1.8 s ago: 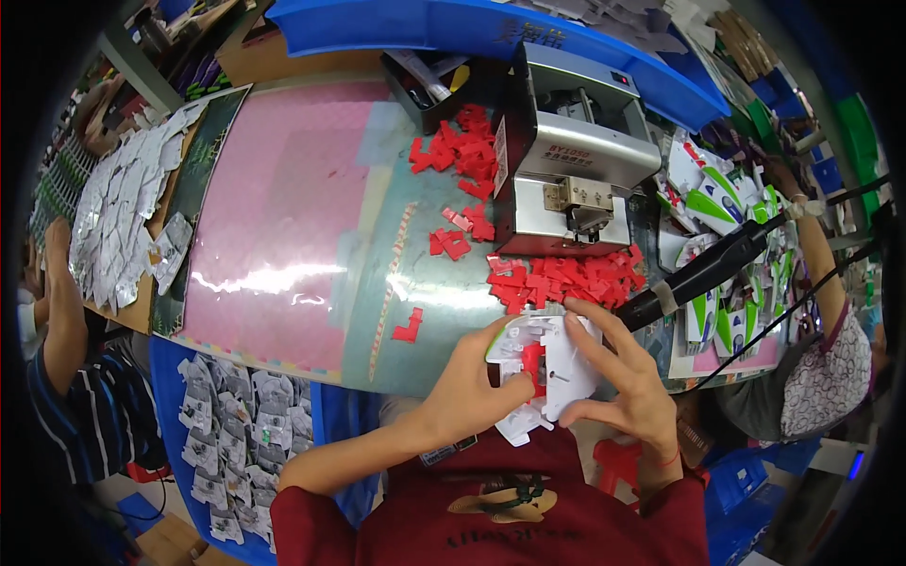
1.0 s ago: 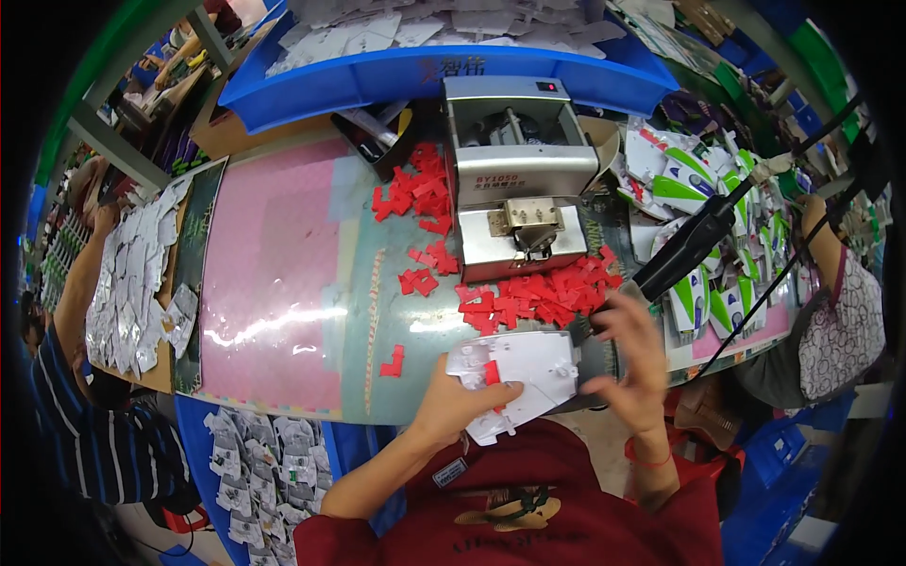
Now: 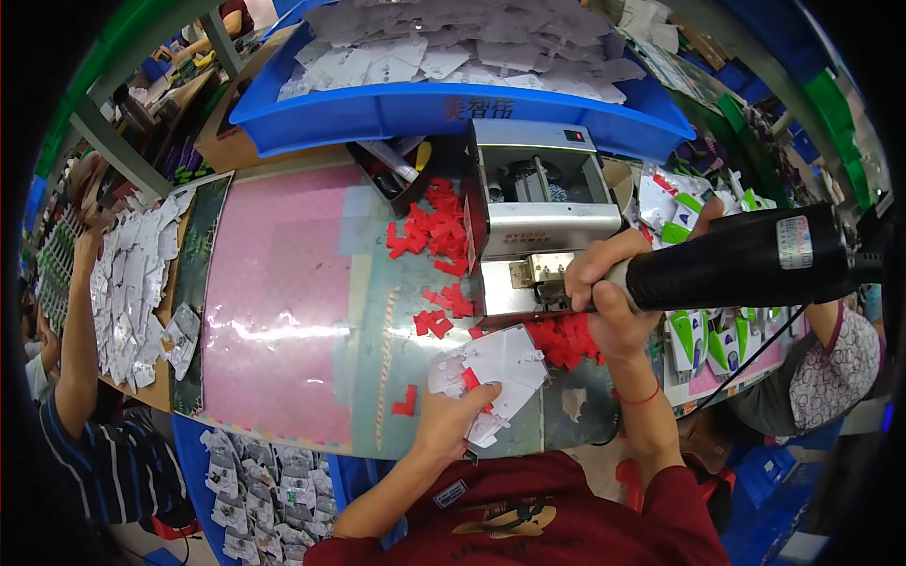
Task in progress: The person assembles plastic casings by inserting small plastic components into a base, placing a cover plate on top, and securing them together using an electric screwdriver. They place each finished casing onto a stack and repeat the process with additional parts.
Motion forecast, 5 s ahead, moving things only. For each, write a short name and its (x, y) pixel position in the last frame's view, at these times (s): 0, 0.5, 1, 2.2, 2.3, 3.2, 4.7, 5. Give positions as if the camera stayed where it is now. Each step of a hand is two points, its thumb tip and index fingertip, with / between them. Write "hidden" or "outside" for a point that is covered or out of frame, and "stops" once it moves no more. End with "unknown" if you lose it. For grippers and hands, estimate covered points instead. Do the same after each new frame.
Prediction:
white and green plastic casing with cover and red inserts: (490, 379) (494, 376) (504, 390) (528, 400) (529, 398) (513, 380) (503, 390) (518, 407)
black electric screwdriver: (715, 265) (704, 312) (698, 364) (680, 327) (678, 341) (689, 238) (671, 316) (662, 295)
left hand: (498, 391)/(483, 356) (503, 388)/(493, 357) (516, 396)/(513, 365) (538, 407)/(539, 376) (540, 409)/(543, 378) (522, 394)/(515, 358) (509, 409)/(500, 353) (523, 429)/(534, 376)
right hand: (586, 287)/(592, 269) (582, 365)/(583, 346) (573, 422)/(683, 295) (571, 399)/(556, 351) (568, 409)/(616, 295) (569, 281)/(577, 277) (638, 335)/(632, 315) (672, 348)/(723, 312)

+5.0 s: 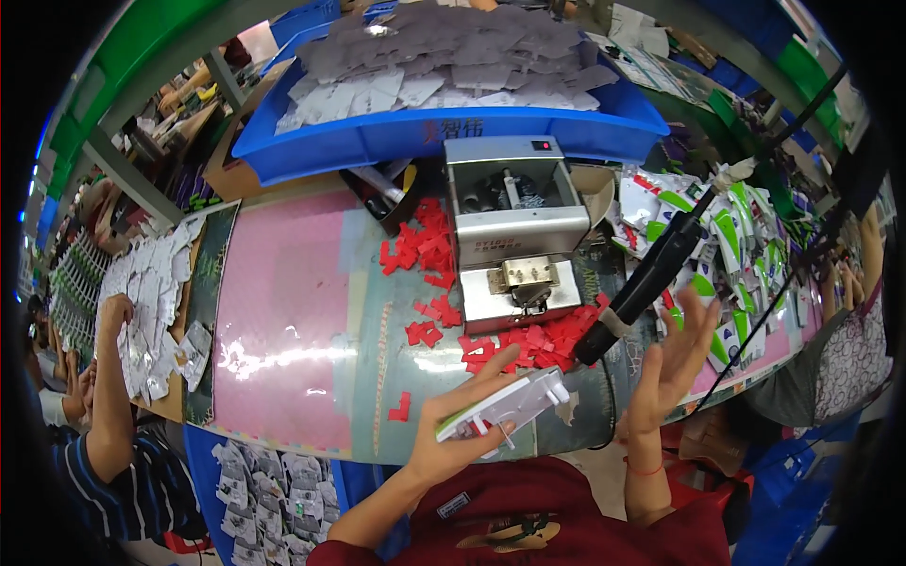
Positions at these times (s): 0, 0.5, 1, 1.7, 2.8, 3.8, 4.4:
white and green plastic casing with cover and red inserts: (503, 406) (544, 440) (791, 308) hidden hidden hidden hidden
white and grey plastic casing base: hidden hidden hidden hidden hidden (234, 510) (392, 405)
left hand: (509, 428)/(517, 375) (549, 461)/(570, 413) (587, 461)/(589, 392) (505, 437)/(510, 396) (215, 492)/(213, 483) (248, 518)/(245, 510) (430, 457)/(416, 406)
right hand: (657, 341)/(710, 301) (584, 423)/(572, 411) (801, 341)/(794, 332) (802, 308)/(805, 292) (456, 459)/(433, 460) (454, 458)/(430, 459) (495, 468)/(480, 464)

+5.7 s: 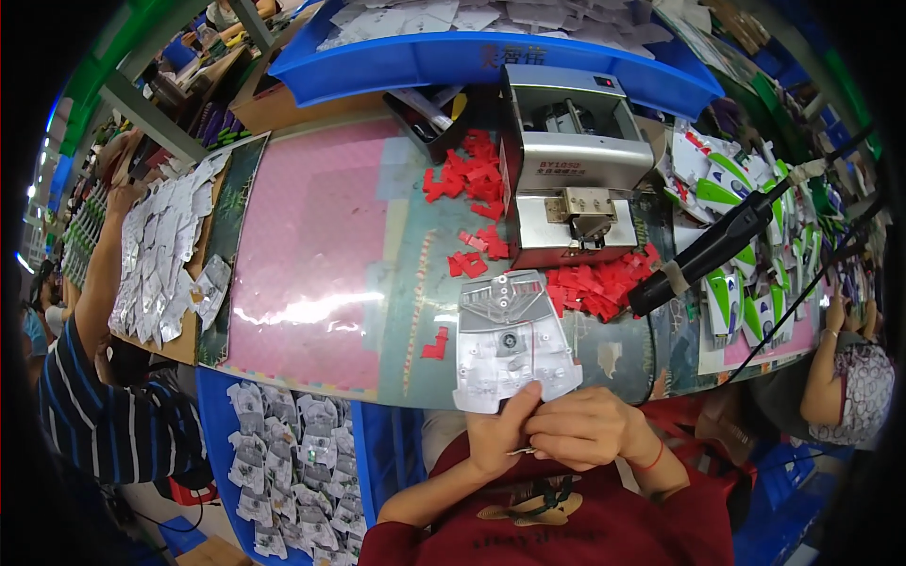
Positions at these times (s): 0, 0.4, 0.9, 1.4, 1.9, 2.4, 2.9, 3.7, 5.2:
white and grey plastic casing base: (511, 341) (430, 324) (448, 325) (449, 325) (433, 322) (438, 322) (451, 329) (504, 350) (457, 417)
small red plastic piece: hidden hidden hidden (561, 336) (558, 349) (578, 358) (573, 361) (537, 359) (463, 430)
left hand: (529, 388)/(516, 358) (451, 362)/(440, 321) (467, 365)/(452, 322) (468, 364)/(455, 324) (455, 360)/(443, 319) (463, 360)/(446, 318) (479, 369)/(437, 332) (526, 387)/(517, 375) (444, 433)/(435, 399)
right hand: (535, 452)/(539, 438) (609, 327)/(605, 307) (591, 323)/(593, 309) (598, 358)/(598, 340) (583, 352)/(572, 340) (596, 373)/(596, 363) (587, 382)/(587, 373) (567, 382)/(557, 374) (538, 397)/(524, 387)

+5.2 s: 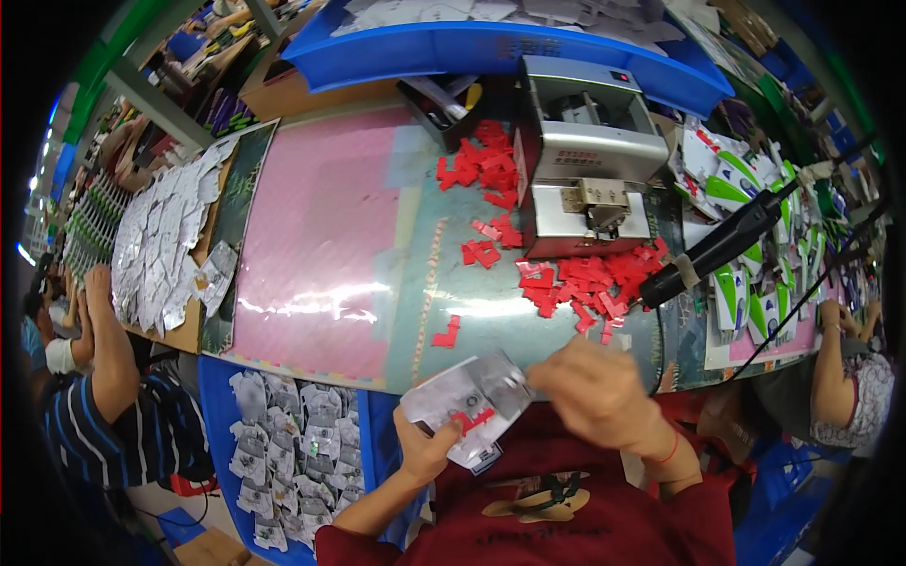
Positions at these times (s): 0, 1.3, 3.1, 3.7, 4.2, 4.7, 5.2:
white and grey plastic casing base: (469, 408) (507, 437) (554, 384) (542, 350) (530, 341) (542, 359) (531, 359)
small red plastic piece: (474, 420) (499, 452) (541, 399) (532, 369) (524, 359) (535, 376) (526, 379)
small red plastic piece: hidden (473, 293) (530, 378) (530, 334) (518, 325) (530, 341) (517, 342)
white plastic cover plate: hidden hidden hidden hidden hidden (685, 37) (691, 162)
left hand: (454, 423)/(446, 389) (482, 448)/(496, 422) (521, 385)/(537, 351) (515, 362)/(522, 322) (505, 354)/(508, 318) (516, 368)/(523, 331) (504, 372)/(507, 327)
right hand: (553, 388)/(541, 377) (504, 289)/(484, 280) (549, 370)/(542, 360) (678, 41)/(671, 27) (687, 47)/(674, 29) (710, 35)/(708, 31) (734, 164)/(732, 145)

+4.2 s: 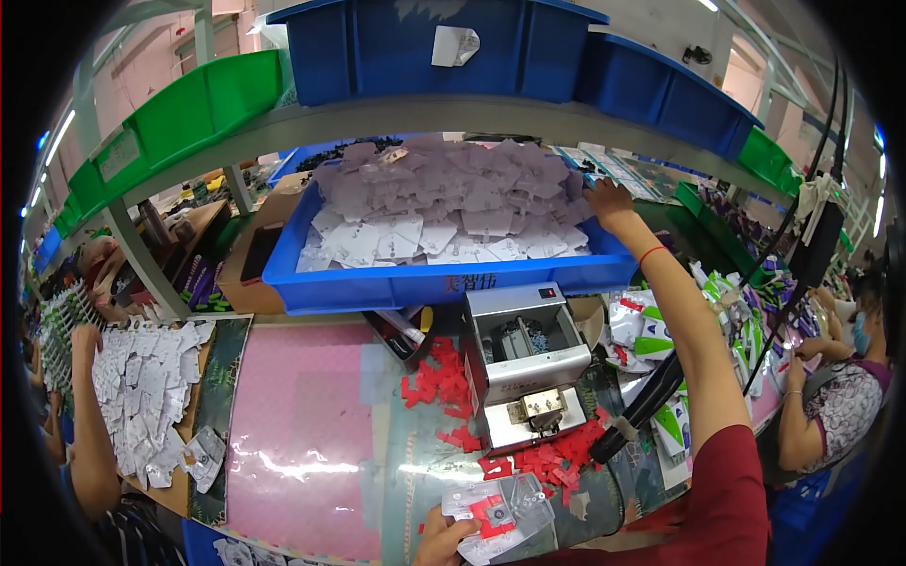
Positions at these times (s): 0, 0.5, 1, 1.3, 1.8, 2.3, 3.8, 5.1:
white and grey plastic casing base: (498, 515) (511, 527) (501, 530) (505, 530) (509, 538) (522, 529) (541, 531) (505, 519)
small red plastic piece: (495, 529) (508, 539) (500, 544) (505, 545) (519, 547) (535, 539) (551, 542) hidden
small red plastic piece: (486, 505) (498, 516) (487, 520) (492, 518) (509, 521) (518, 514) (541, 513) hidden
white plastic cover plate: hidden (597, 210) (599, 376) (589, 483) (554, 527) (559, 512) (581, 510) (537, 503)
left hand: (479, 529)/(476, 500) (490, 538)/(491, 509) (481, 544)/(477, 510) (487, 544)/(486, 510) (508, 540)/(509, 512) (520, 531)/(523, 505) (544, 531)/(551, 509) (528, 520)/(514, 492)
right hand: (600, 208)/(588, 194) (618, 199)/(616, 195) (634, 365)/(631, 351) (592, 450)/(585, 440) (534, 508)/(519, 496) (593, 484)/(583, 473) (600, 516)/(585, 487) (623, 424)/(638, 389)

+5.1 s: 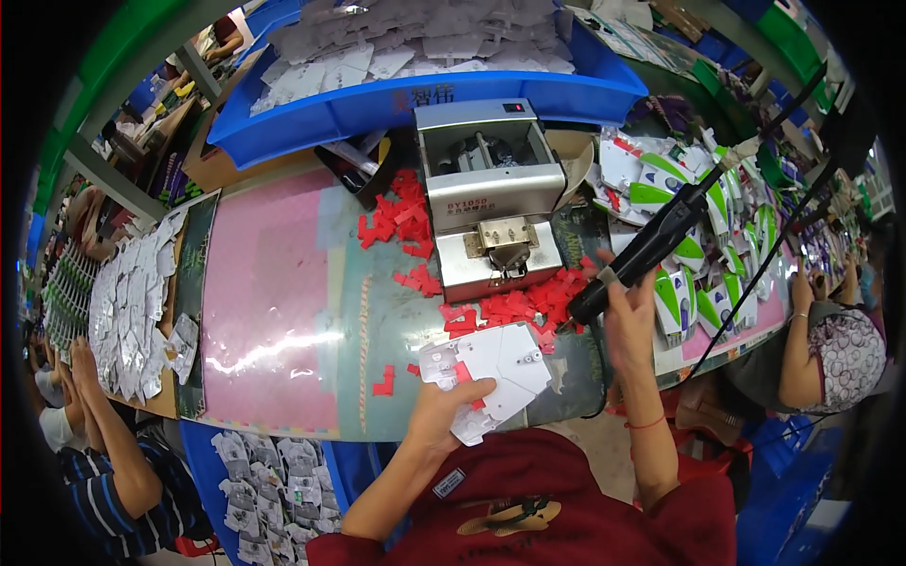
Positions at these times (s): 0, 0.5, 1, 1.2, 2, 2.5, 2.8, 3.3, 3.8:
black electric screwdriver: (644, 250) (667, 193) (622, 171) (624, 216) (634, 283) (600, 162) (594, 235) (584, 305) (608, 184)
white and grey plastic casing base: (467, 385) (454, 366) (450, 360) (452, 362) (463, 364) (485, 373) (491, 378) (494, 379) (478, 365)
white plastic cover plate: (505, 368) (487, 345) (480, 336) (482, 338) (499, 343) (517, 359) (524, 365) (524, 373) (508, 347)
left hand: (492, 389)/(481, 353) (476, 369)/(463, 331) (472, 359)/(458, 332) (476, 360)/(464, 333) (492, 370)/(488, 342) (505, 379)/(501, 341) (511, 375)/(509, 348) (519, 386)/(522, 358) (501, 370)/(492, 331)
right hand: (612, 283)/(633, 245) (574, 242)/(573, 232) (517, 245)/(528, 235) (529, 310)/(531, 292) (547, 379)/(544, 338) (508, 251)/(517, 240) (523, 336)/(522, 320) (515, 383)/(572, 245) (508, 254)/(519, 243)

